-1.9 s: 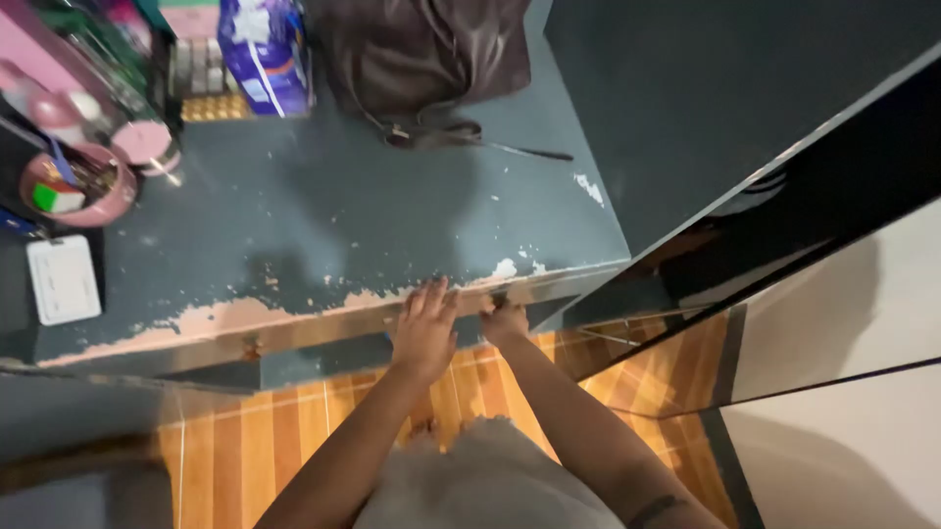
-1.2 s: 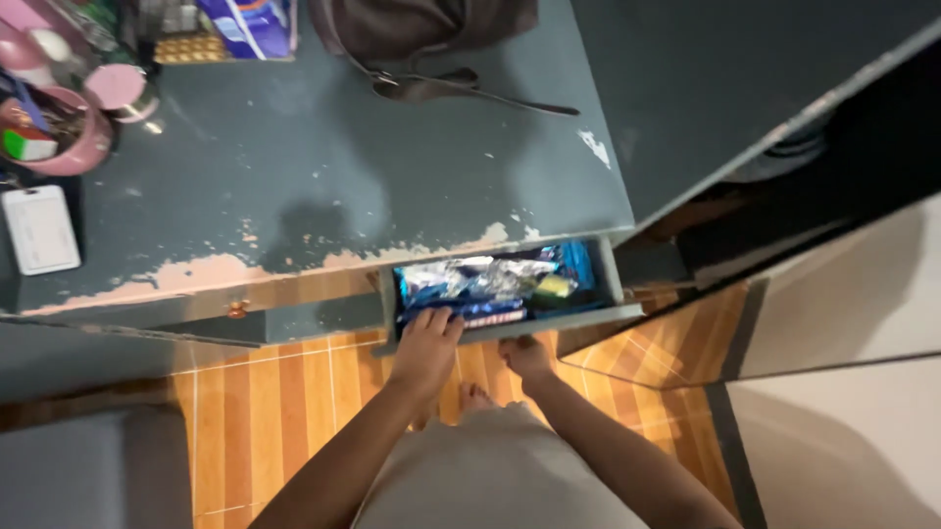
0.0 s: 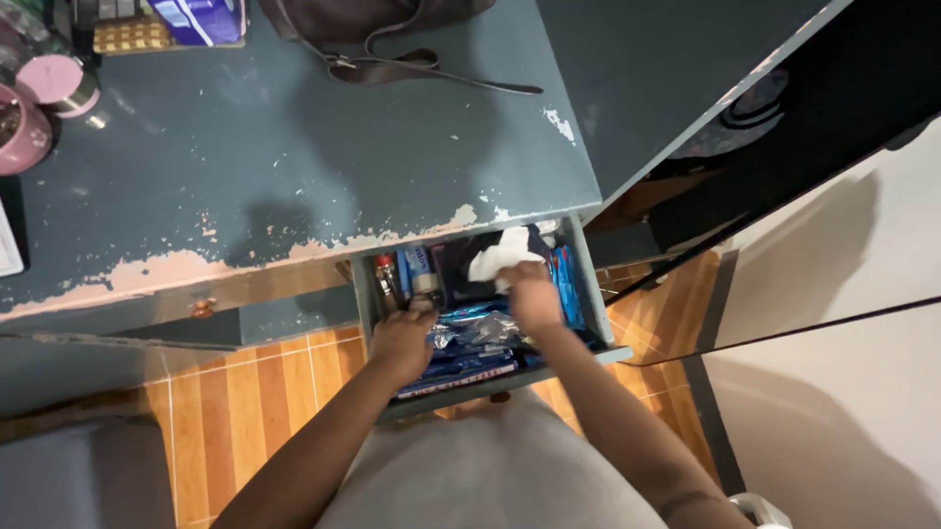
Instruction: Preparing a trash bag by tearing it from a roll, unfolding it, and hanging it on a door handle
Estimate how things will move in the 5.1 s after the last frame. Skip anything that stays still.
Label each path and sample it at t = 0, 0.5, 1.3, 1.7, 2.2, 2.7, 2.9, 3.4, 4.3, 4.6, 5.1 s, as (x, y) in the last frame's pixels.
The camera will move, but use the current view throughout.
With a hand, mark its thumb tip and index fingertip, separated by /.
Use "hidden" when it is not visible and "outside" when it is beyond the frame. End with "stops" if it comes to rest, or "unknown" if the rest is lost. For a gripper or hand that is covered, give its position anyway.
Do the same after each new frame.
navy cloth with white cross: (500, 260) (575, 236) (534, 248) (475, 287) (473, 311) stops
roll of black trash bags: hidden (494, 284) (484, 281) (376, 225) (481, 216) (506, 238) (503, 243) (490, 246) (529, 224) (551, 209) (513, 201)
black plastic trash bag: hidden hidden hidden hidden (414, 185) (408, 207) (391, 196) (347, 192) (286, 182) (302, 199) (352, 244)
left hand: (431, 345)/(438, 316) (449, 308)/(448, 302) (463, 298)/(454, 269) (358, 261)/(335, 245) (367, 198)/(377, 207) (343, 175)/(376, 187) (310, 151)/(354, 157) (218, 138)/(267, 132) (19, 148)/(36, 117) (25, 171)/(49, 134) (241, 179)/(178, 187)
right hand: (512, 291)/(497, 278) (608, 249)/(611, 234) (558, 256)/(550, 250) (470, 284)/(460, 241) (471, 184)/(454, 180) (499, 188)/(477, 195) (489, 204)/(470, 205) (508, 189)/(470, 209) (526, 199)/(500, 199) (558, 172)/(539, 169) (518, 190)/(504, 141)

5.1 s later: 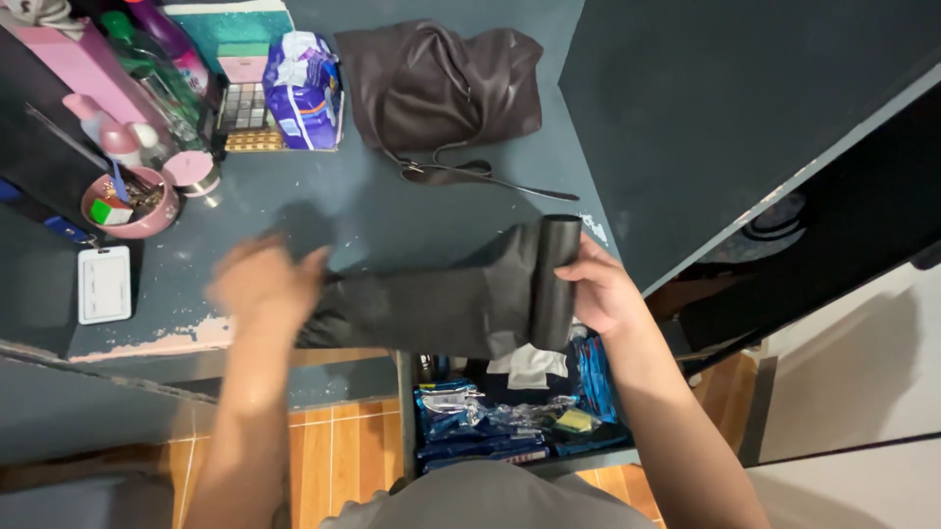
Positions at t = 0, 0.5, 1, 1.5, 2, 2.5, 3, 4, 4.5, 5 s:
roll of black trash bags: (554, 282) (593, 264) (595, 292) (597, 289) (594, 279) (611, 274) (599, 277) (593, 284) (580, 292) (587, 290)
black plastic trash bag: (412, 309) (457, 297) (465, 300) (461, 295) (454, 285) (462, 277) (454, 277) (453, 287) (439, 275) (437, 267)
left hand: (332, 248)/(280, 251) (500, 275)/(496, 252) (474, 274)/(480, 241) (453, 265)/(461, 236) (434, 266)/(444, 227) (444, 237)/(448, 213) (450, 233)/(456, 216) (436, 228)/(446, 233) (417, 216)/(422, 229) (411, 207)/(420, 218)
right hand: (559, 274)/(549, 232) (580, 256)/(562, 181) (576, 272)/(560, 227) (596, 227)/(554, 229) (591, 244)/(570, 217) (619, 241)/(589, 204) (603, 244)/(577, 207) (560, 256)/(560, 227) (584, 255)/(558, 260) (582, 257)/(570, 262)

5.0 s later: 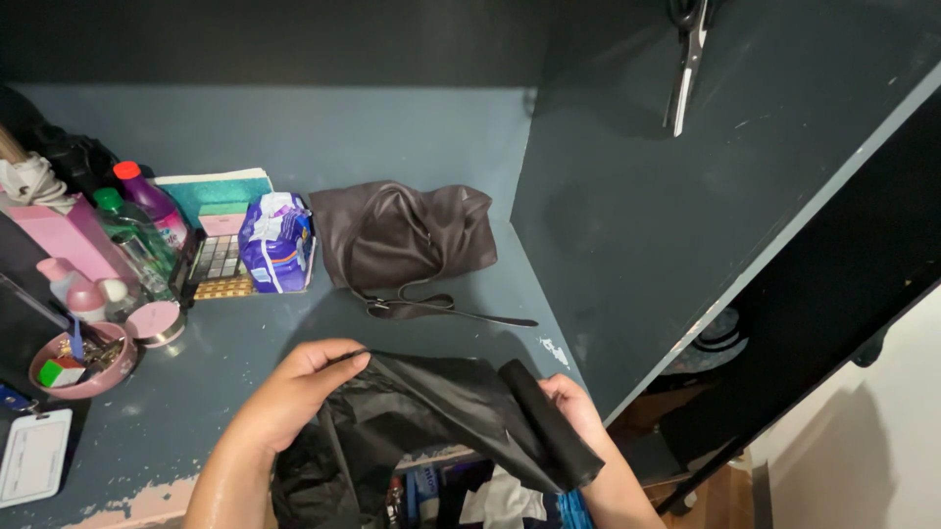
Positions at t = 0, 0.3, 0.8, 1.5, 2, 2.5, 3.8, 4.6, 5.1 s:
roll of black trash bags: (550, 422) (552, 421) (550, 418) (539, 391) (551, 394) (583, 374) (581, 386) (504, 386) (472, 388)
black plastic trash bag: (397, 411) (397, 413) (396, 414) (379, 386) (393, 394) (413, 421) (364, 382) (301, 399) (269, 412)
left hand: (369, 357)/(378, 366) (370, 359)/(376, 370) (373, 361)/(381, 372) (337, 321)/(346, 331) (336, 329)/(347, 334) (336, 465)/(319, 397) (163, 434)/(132, 441) (408, 444)/(384, 408) (415, 459)/(412, 430)
right hand: (542, 386)/(531, 393) (542, 386)/(525, 391) (539, 382)/(521, 388) (549, 355)/(528, 358) (545, 349)/(519, 356) (576, 336)/(566, 310) (593, 356)/(591, 340) (509, 376)/(522, 340) (434, 469)/(429, 442)

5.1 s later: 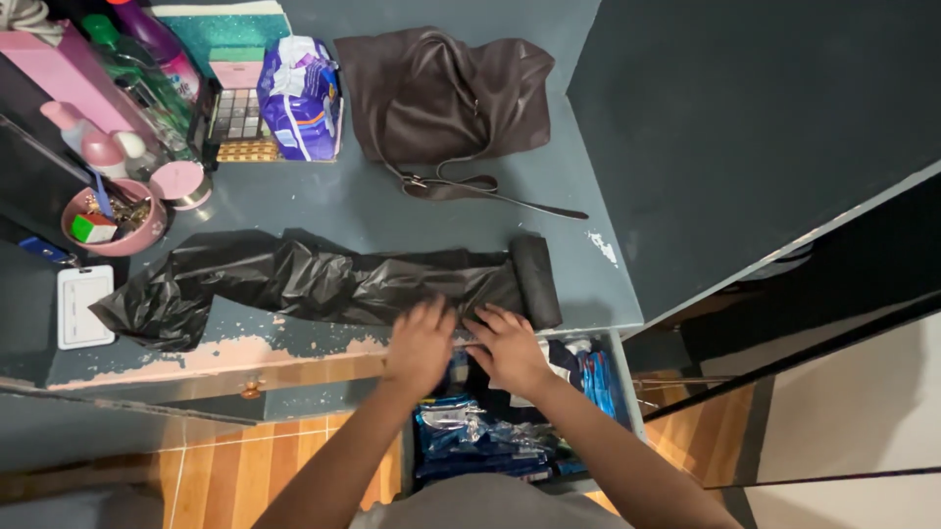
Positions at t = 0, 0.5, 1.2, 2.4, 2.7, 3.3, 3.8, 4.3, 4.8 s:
roll of black trash bags: (535, 281) (535, 281) (535, 281) (535, 281) (535, 281) (535, 281) (518, 251) (521, 394) (539, 440)
black plastic trash bag: (309, 282) (307, 283) (294, 278) (295, 278) (298, 274) (312, 268) (325, 292) (333, 317) (370, 331)
left hand: (451, 337)/(449, 311) (459, 353)/(456, 332) (462, 272)/(454, 256) (453, 256)/(455, 257) (454, 270)/(454, 247) (478, 248)/(480, 245) (474, 245)/(472, 246) (519, 302)/(509, 307) (552, 368)/(551, 353)
right hand: (470, 348)/(467, 323) (476, 351)/(480, 341) (466, 276)/(468, 255) (468, 262)/(468, 258) (474, 276)/(480, 241) (484, 248)/(482, 246) (525, 280)/(535, 246) (517, 428)/(529, 394) (555, 372)/(551, 331)

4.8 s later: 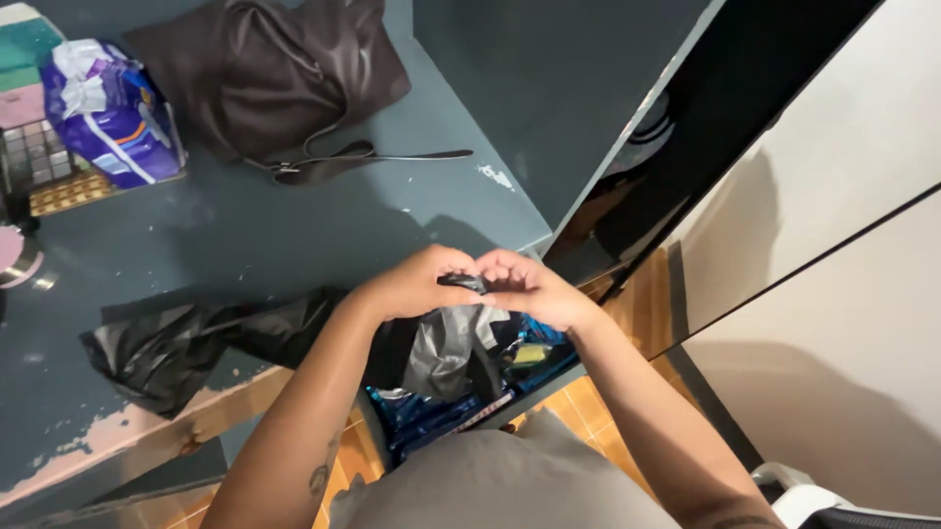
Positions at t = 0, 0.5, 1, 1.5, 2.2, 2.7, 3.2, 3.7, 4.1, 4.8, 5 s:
black plastic trash bag: (279, 331) (267, 338) (274, 333) (277, 331) (279, 333) (281, 329) (284, 330) (274, 326) (261, 331) stops
left hand: (478, 301)/(474, 287) (457, 293)/(455, 284) (454, 272)/(456, 269) (449, 263)/(449, 263) (447, 262)/(446, 265) (449, 279)/(445, 273) (444, 271)/(442, 269) (437, 258)/(435, 248) (425, 319)/(421, 271) (425, 297)/(424, 294) (426, 297)/(427, 292)
right hand: (481, 302)/(466, 266) (460, 296)/(457, 293) (457, 281)/(459, 280) (457, 266)/(459, 268) (450, 266)/(452, 271) (457, 285)/(457, 281) (451, 271)/(453, 272) (440, 252)/(440, 254) (434, 314)/(429, 294) (442, 295)/(443, 290) (442, 293)/(443, 286)

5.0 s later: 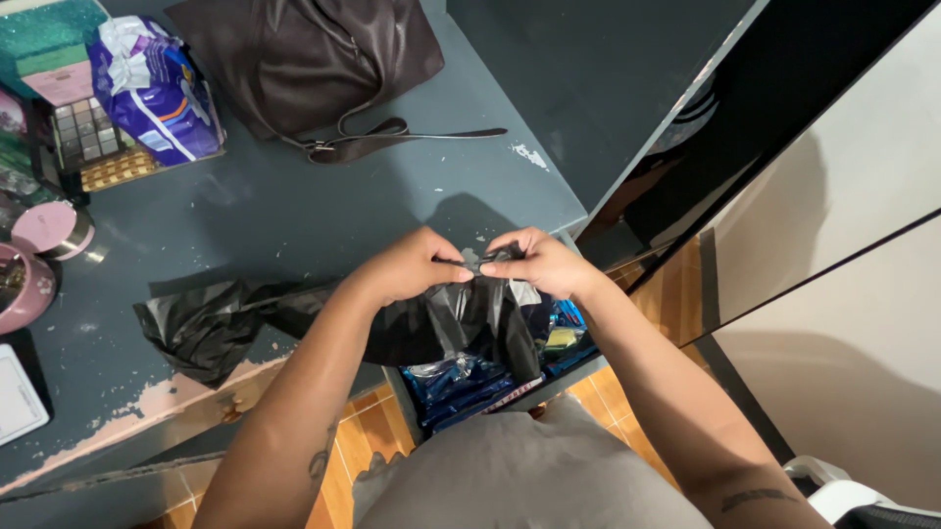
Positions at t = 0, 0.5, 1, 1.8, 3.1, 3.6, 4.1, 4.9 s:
roll of black trash bags: (518, 342) (518, 342) (518, 342) (518, 342) (479, 327) (503, 339) (514, 336) (519, 300)
black plastic trash bag: (301, 310) (300, 312) (293, 310) (292, 306) (223, 269) stops
left hand: (464, 277)/(465, 273) (462, 267)/(461, 263) (465, 286)/(464, 263) (462, 274)/(461, 266) (374, 222)/(345, 171) (482, 370)/(469, 327) (520, 438)/(520, 344) (448, 345)/(437, 342)
right hand: (481, 274)/(482, 267) (484, 262)/(485, 250) (472, 297)/(473, 276) (473, 272)/(476, 261) (450, 346)/(469, 305) (501, 340)/(495, 308) (559, 403)/(548, 377) (536, 330)/(539, 302)

